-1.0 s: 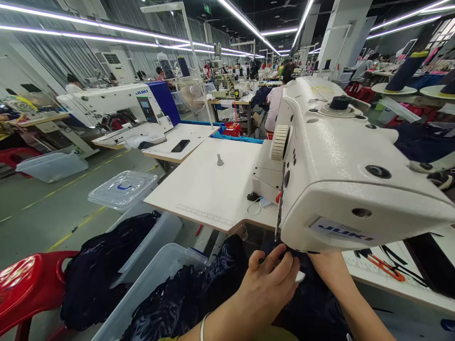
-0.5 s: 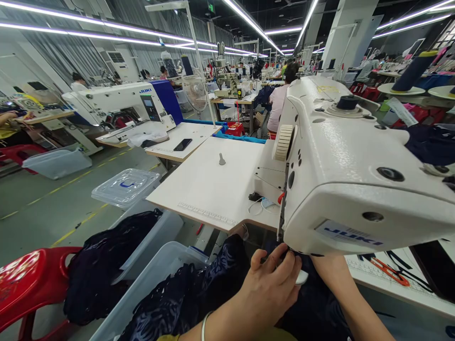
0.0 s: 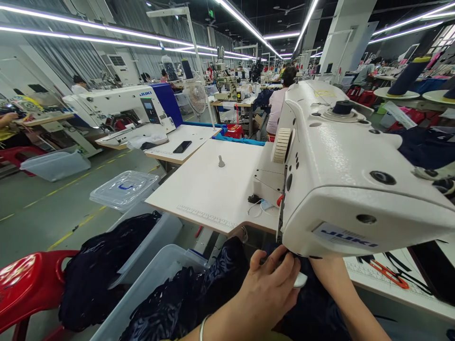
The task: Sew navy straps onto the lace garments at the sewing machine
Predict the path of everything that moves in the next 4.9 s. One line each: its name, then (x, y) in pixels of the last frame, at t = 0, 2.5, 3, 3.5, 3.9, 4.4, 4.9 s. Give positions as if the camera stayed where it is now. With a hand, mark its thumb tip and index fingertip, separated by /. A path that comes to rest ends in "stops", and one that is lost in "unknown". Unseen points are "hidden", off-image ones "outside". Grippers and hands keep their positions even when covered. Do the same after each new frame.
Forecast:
navy lace garment: (313, 305) (294, 292) (299, 297) (302, 323) (301, 310) (304, 306) (309, 305)
left hand: (297, 283)/(300, 263) (283, 293)/(276, 287) (285, 306)/(283, 294) (302, 322)/(290, 305) (291, 284)/(307, 273) (288, 273)/(297, 259) (288, 273)/(297, 257)
right hand: (308, 242)/(295, 241) (301, 277)/(289, 281) (302, 282)/(295, 274) (305, 301)/(292, 297) (304, 253)/(302, 257) (306, 246)/(308, 259) (306, 245)/(298, 241)

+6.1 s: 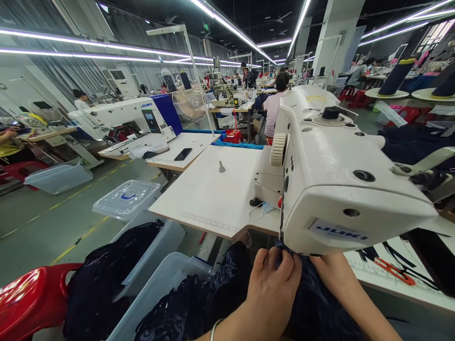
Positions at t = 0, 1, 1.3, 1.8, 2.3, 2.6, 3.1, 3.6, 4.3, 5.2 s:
navy lace garment: (314, 303) (316, 310) (317, 310) (316, 309) (313, 297) (315, 302) (338, 318) (332, 316) (332, 318) (318, 319)
navy strap: hidden hidden hidden hidden hidden hidden hidden (377, 227) (386, 247) (343, 257)
left hand: (289, 269)/(296, 255) (301, 288)/(303, 264) (301, 283)/(302, 260) (298, 283)/(302, 260) (289, 277)/(297, 258) (287, 276)/(299, 259) unknown
right hand: (308, 245)/(298, 243) (310, 251)/(309, 251) (309, 248)/(309, 252) (309, 249)/(308, 258) (319, 245)/(306, 246) (329, 282)/(311, 271) outside (365, 232)/(369, 235) (386, 249)/(388, 250) (335, 258)/(328, 257)

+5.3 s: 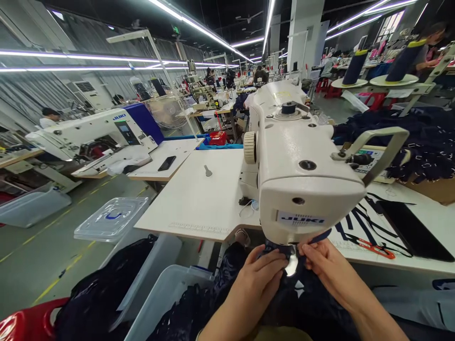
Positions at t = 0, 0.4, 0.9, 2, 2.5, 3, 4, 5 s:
navy lace garment: (302, 303) (298, 301) (298, 303) (304, 303) (303, 299) (307, 295) (312, 291) (307, 290)
navy strap: (316, 239) (298, 246) (295, 246) (295, 248) (294, 246) hidden hidden hidden
left hand: (280, 271)/(292, 266) (279, 270)/(291, 268) (280, 269)/(292, 267) (282, 270)/(293, 267) (287, 278)/(294, 268) (295, 277)/(292, 259) (300, 274)/(291, 249) (298, 281)/(290, 254)
right hand: (303, 241)/(302, 237) (293, 245)/(295, 238) (293, 245)/(294, 242) (293, 244)/(294, 245) (295, 242)/(296, 245) (291, 237)/(291, 241) (288, 229)/(286, 233) (301, 234)/(289, 242)

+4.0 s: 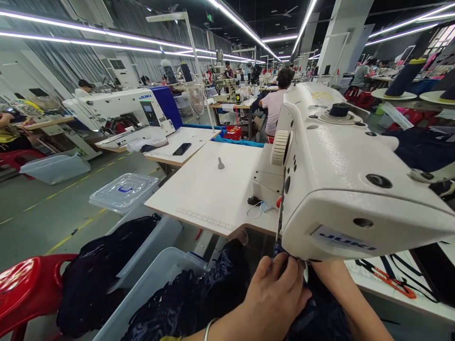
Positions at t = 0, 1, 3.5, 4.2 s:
navy lace garment: (318, 311) (313, 309) (298, 311) (306, 313)
left hand: (308, 290)/(302, 262) (306, 297)/(301, 267) (298, 306)/(287, 320) (297, 291)/(303, 273)
right hand: (299, 239)/(295, 243) (312, 247)/(296, 252) (306, 290)/(292, 277) (307, 260)/(309, 258)

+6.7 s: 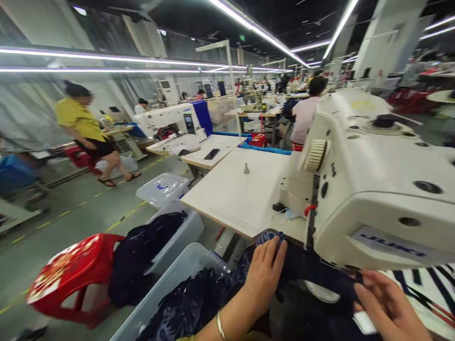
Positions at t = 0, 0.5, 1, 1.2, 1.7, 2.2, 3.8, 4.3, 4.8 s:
navy lace garment: (306, 275) (336, 320) (337, 325) (336, 324) (336, 323) (334, 323) (241, 284) (242, 290) (319, 333)
left hand: (278, 262)/(285, 245) (315, 290)/(324, 282) (313, 286)/(326, 278) (314, 287)/(326, 278) (312, 290)/(326, 277) (312, 290)/(324, 277) (236, 277)/(230, 282) (205, 224)/(200, 230) (321, 293)/(316, 304)
right hand: (354, 283)/(355, 275) (345, 278)/(342, 274) (338, 269)/(328, 268) (337, 270)/(331, 275) (340, 271)/(335, 283) (338, 272)/(333, 283) unknown

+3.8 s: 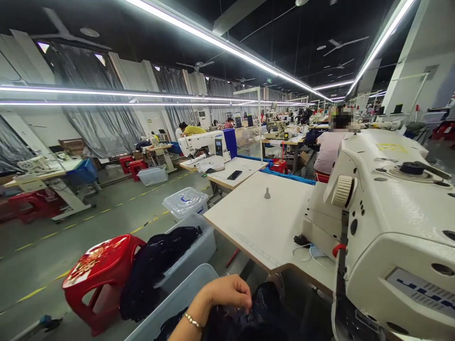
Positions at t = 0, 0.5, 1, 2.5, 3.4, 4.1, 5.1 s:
navy lace garment: (259, 320) (262, 325) outside outside outside outside outside
left hand: (254, 308)/(246, 314) (230, 241)/(224, 247) outside outside outside outside outside

